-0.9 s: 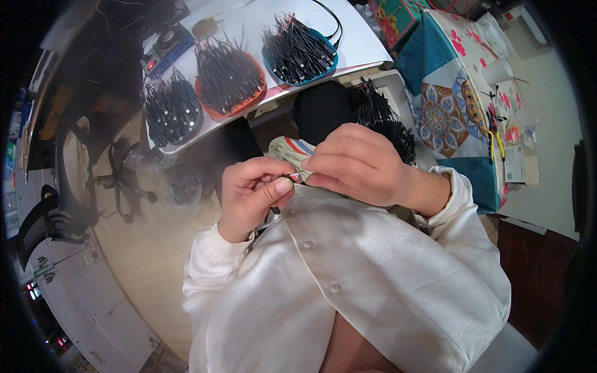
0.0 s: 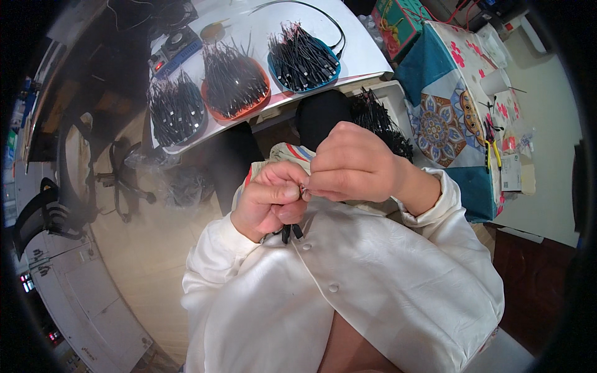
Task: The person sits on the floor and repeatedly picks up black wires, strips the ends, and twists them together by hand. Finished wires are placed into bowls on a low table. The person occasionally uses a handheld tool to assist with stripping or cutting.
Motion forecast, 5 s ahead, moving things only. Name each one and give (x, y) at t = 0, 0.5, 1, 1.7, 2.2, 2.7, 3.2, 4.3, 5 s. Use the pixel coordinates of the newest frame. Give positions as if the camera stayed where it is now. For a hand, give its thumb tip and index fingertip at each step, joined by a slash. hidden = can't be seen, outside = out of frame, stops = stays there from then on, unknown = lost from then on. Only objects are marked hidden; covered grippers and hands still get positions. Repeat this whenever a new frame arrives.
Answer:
bunch of black wires with twisted ends: (293, 222) (279, 198) (275, 199) (240, 188) (225, 183) (189, 112) (199, 34) (212, 38) (159, 55)
left hand: (288, 191)/(300, 184) (298, 198)/(305, 192) (296, 198)/(302, 190) (261, 182)/(263, 172) (234, 179)/(236, 172) (186, 102)/(190, 93) (197, 33)/(199, 31) (207, 35)/(207, 34) (157, 53)/(155, 52)
right hand: (313, 182)/(313, 178) (319, 198)/(320, 185) (320, 205)/(315, 183) (393, 149)/(391, 110) (485, 127)/(478, 59) (524, 87)/(494, 4) (379, 73)/(387, 37) (337, 118)/(331, 96) (330, 126)/(321, 113)

